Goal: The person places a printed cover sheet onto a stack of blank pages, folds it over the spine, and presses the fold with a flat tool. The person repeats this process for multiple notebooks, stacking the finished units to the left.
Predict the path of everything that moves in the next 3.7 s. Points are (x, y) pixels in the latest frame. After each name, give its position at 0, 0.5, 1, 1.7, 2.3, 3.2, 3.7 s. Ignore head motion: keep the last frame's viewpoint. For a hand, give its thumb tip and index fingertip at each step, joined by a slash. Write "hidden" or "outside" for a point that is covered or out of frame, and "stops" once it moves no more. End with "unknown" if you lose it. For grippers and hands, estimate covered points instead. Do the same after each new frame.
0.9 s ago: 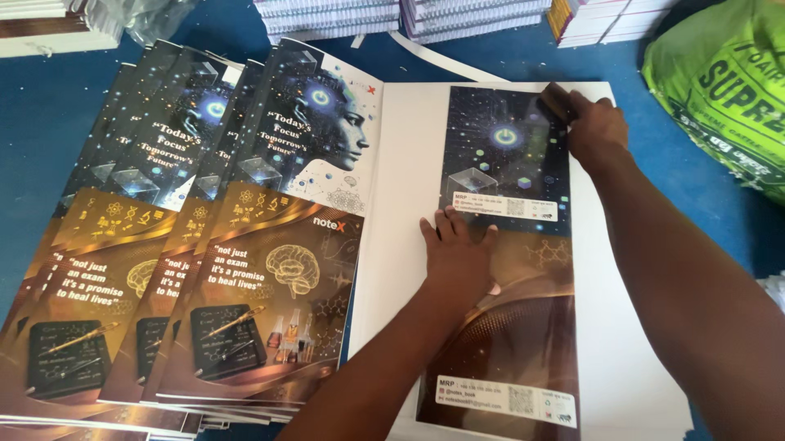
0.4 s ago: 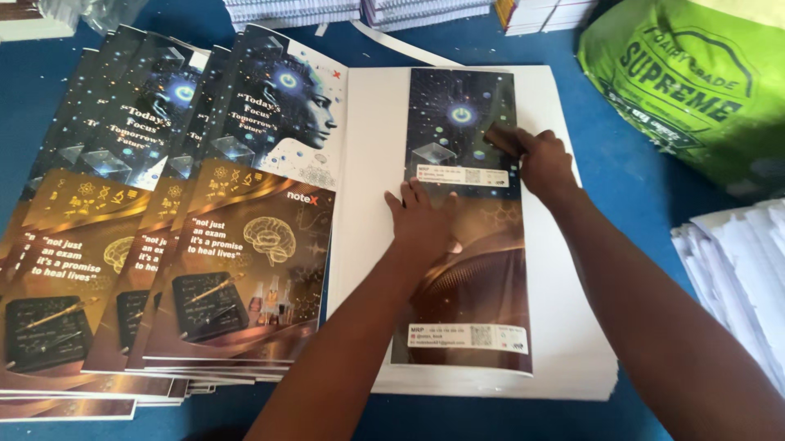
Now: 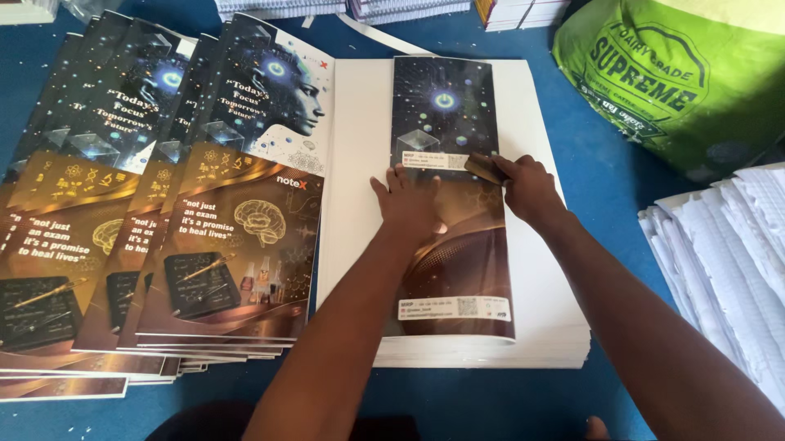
flat brown pressing tool: (487, 169) (491, 195) (495, 222) (504, 213) (504, 278) (587, 263) (604, 252)
folded notebook with blue and brown printed cover: (449, 190) (451, 186) (448, 190) (447, 188) (448, 188) (447, 195) (446, 208)
left hand: (442, 233)/(436, 178) (443, 227)/(433, 177) (442, 233)/(432, 177) (445, 228)/(431, 176) (444, 227)/(429, 174) (438, 235)/(429, 179) (440, 244)/(432, 195)
right hand: (508, 183)/(495, 157) (512, 207)/(497, 182) (516, 237)/(493, 214) (515, 228)/(505, 200) (517, 291)/(499, 263) (587, 270)/(590, 242) (595, 266)/(605, 239)

